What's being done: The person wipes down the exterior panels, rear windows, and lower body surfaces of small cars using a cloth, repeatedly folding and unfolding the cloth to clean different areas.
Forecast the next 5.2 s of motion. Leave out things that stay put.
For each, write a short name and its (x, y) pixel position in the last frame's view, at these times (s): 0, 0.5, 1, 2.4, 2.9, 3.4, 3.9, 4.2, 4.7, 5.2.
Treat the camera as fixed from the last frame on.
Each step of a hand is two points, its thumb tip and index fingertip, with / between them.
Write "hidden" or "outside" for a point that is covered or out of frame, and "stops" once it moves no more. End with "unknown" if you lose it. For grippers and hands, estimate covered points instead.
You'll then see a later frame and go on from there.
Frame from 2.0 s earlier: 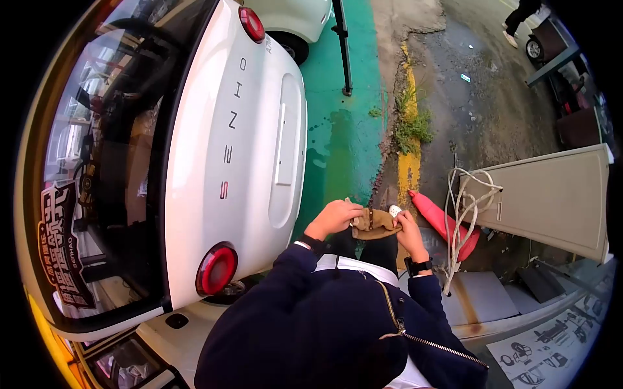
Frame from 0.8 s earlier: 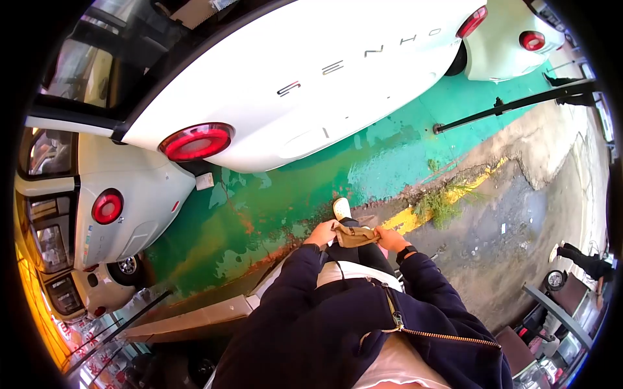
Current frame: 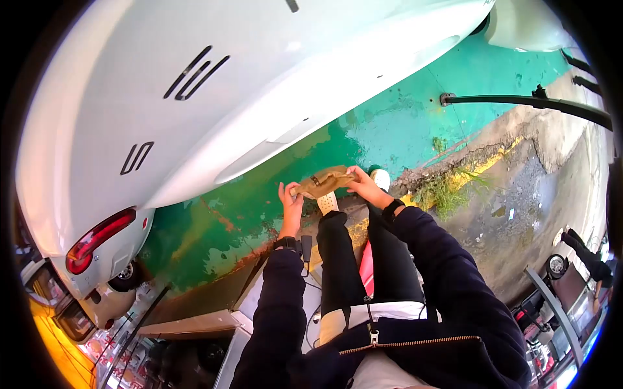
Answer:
brown cleaning cloth: (323, 182) (353, 120) (352, 119) (368, 108) (378, 117) (357, 100) (335, 106) (342, 110) (329, 122) (340, 123)
left hand: (301, 196)/(297, 189) (337, 136)/(342, 129) (338, 126)/(348, 123) (344, 119)/(346, 120) (357, 112)/(361, 110) (350, 110)/(345, 98) (326, 116)/(319, 105) (323, 119)/(324, 111) (327, 118)/(326, 109) (332, 136)/(323, 125)
right hand: (345, 181)/(346, 175) (367, 113)/(367, 105) (354, 109)/(357, 103) (379, 104)/(377, 97) (390, 112)/(390, 105) (359, 103)/(368, 99) (347, 103)/(347, 94) (352, 104)/(353, 96) (329, 118)/(327, 108) (338, 107)/(340, 110)

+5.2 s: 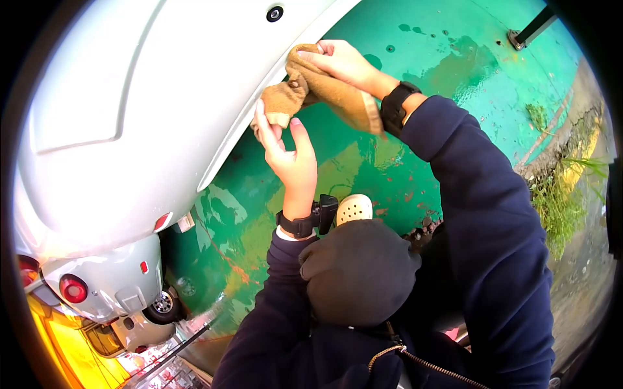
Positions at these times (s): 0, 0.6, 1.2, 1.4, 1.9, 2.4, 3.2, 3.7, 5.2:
brown cleaning cloth: (311, 88) (272, 130) (315, 71) (342, 78) (311, 130) (338, 93) (330, 101) (339, 103) (301, 119)
left hand: (296, 121)/(257, 99) (286, 141)/(240, 120) (336, 79)/(299, 47) (311, 99)/(301, 78) (271, 122)/(269, 103) (295, 104)/(308, 99) (287, 104)/(289, 101) (291, 96)/(297, 86) (234, 134)/(252, 106)
right hand: (297, 58)/(314, 67) (251, 107)/(274, 103) (313, 40)/(313, 48) (343, 56)/(342, 53) (331, 86)/(326, 79) (323, 57)/(316, 55) (348, 98)/(343, 92) (389, 108)/(379, 90) (344, 68)/(331, 67)

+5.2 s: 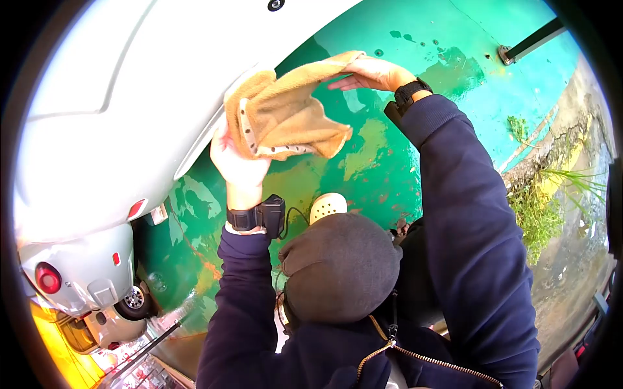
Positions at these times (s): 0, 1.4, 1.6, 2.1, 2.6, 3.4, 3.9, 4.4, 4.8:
brown cleaning cloth: (284, 112) (273, 96) (278, 117) (275, 108) (296, 95) (289, 85) (285, 89) (281, 113) (249, 119)
left hand: (218, 120)/(238, 94) (234, 124)/(229, 110) (226, 140)/(231, 116) (202, 155)/(220, 121) (222, 149)/(217, 137) (202, 128)/(202, 109) (206, 148)/(210, 123) (228, 140)/(236, 122) (201, 152)/(201, 141)
right hand: (332, 65)/(319, 64) (303, 56)/(296, 41) (286, 72)/(270, 70) (325, 43)/(317, 46) (340, 47)/(346, 20) (310, 59)/(317, 35) (310, 61)/(313, 43) (295, 77)/(285, 79) (264, 53)/(257, 55)

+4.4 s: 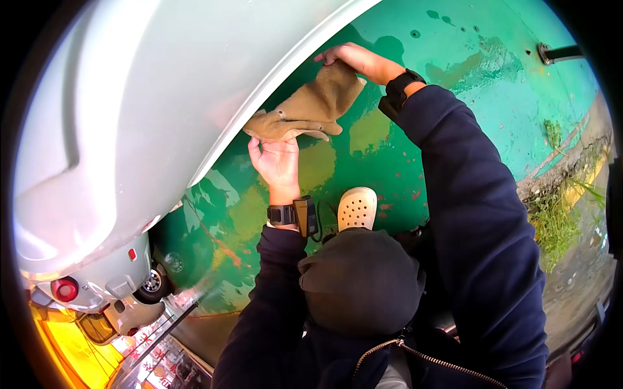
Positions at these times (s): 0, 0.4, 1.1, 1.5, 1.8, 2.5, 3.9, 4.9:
brown cleaning cloth: (310, 105) (271, 112) (262, 135) (401, 37) (415, 75) (332, 83) (334, 93) (351, 102)
left hand: (248, 138)/(256, 116) (216, 149)/(215, 138) (208, 171)/(205, 167) (288, 67)/(302, 45) (285, 96)/(305, 72) (258, 160)/(242, 123) (256, 175)/(229, 134) (263, 171)/(240, 128)
right hand: (327, 62)/(313, 63) (288, 33)/(278, 35) (288, 93)/(266, 73) (482, 45)/(471, 19) (496, 51)/(486, 28) (392, 12)/(420, 13) (365, 6)/(382, 5) outside

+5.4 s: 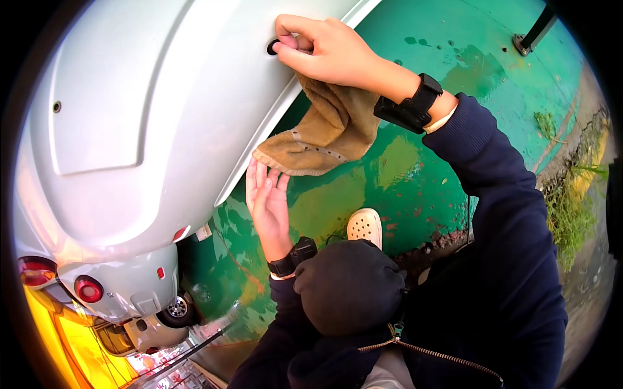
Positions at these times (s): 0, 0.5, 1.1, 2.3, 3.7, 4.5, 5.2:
brown cleaning cloth: (321, 126) (323, 127) (320, 128) (295, 128) (349, 133) (281, 133) (272, 148)
left hand: (267, 181)/(255, 153) (271, 179)/(256, 152) (273, 179)/(259, 152) (245, 198)/(229, 168) (286, 179)/(281, 176) (252, 152)/(254, 134) (248, 194)/(245, 180)
right hand: (283, 51)/(288, 48) (282, 52)/(294, 48) (274, 53)/(284, 49) (250, 76)/(242, 67) (359, 94)/(372, 97) (308, 60)/(300, 64) (290, 107)/(283, 105)

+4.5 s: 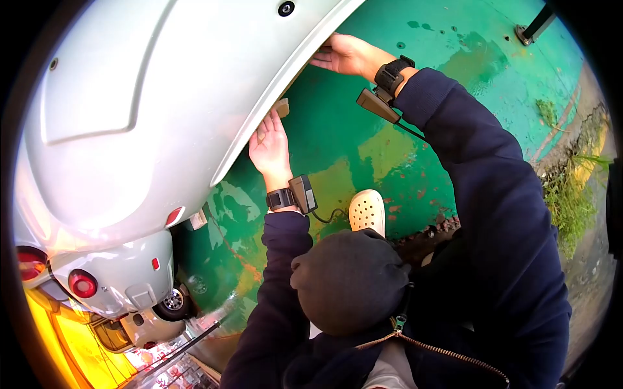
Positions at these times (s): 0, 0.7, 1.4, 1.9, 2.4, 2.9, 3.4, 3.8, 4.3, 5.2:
brown cleaning cloth: (282, 108) (272, 124) (310, 136) (327, 138) (339, 112) (347, 111) (343, 106) (272, 78) (200, 69) (294, 82)
left hand: (251, 128)/(253, 110) (246, 174)/(242, 159) (275, 138)/(253, 136) (294, 129)/(282, 108) (318, 122)/(310, 119) (318, 137)/(320, 117) (301, 131)/(310, 121) (241, 159)/(217, 133) (284, 83)/(255, 60) (349, 128)/(342, 101)
right hand: (312, 35)/(303, 39) (292, 82)/(285, 80) (323, 102)/(308, 106) (325, 126)/(318, 114) (330, 94)/(324, 84) (359, 91)/(351, 78) (367, 72)/(370, 74) (303, 15)/(288, 8) (244, 26)/(205, 49) (301, 83)/(295, 85)

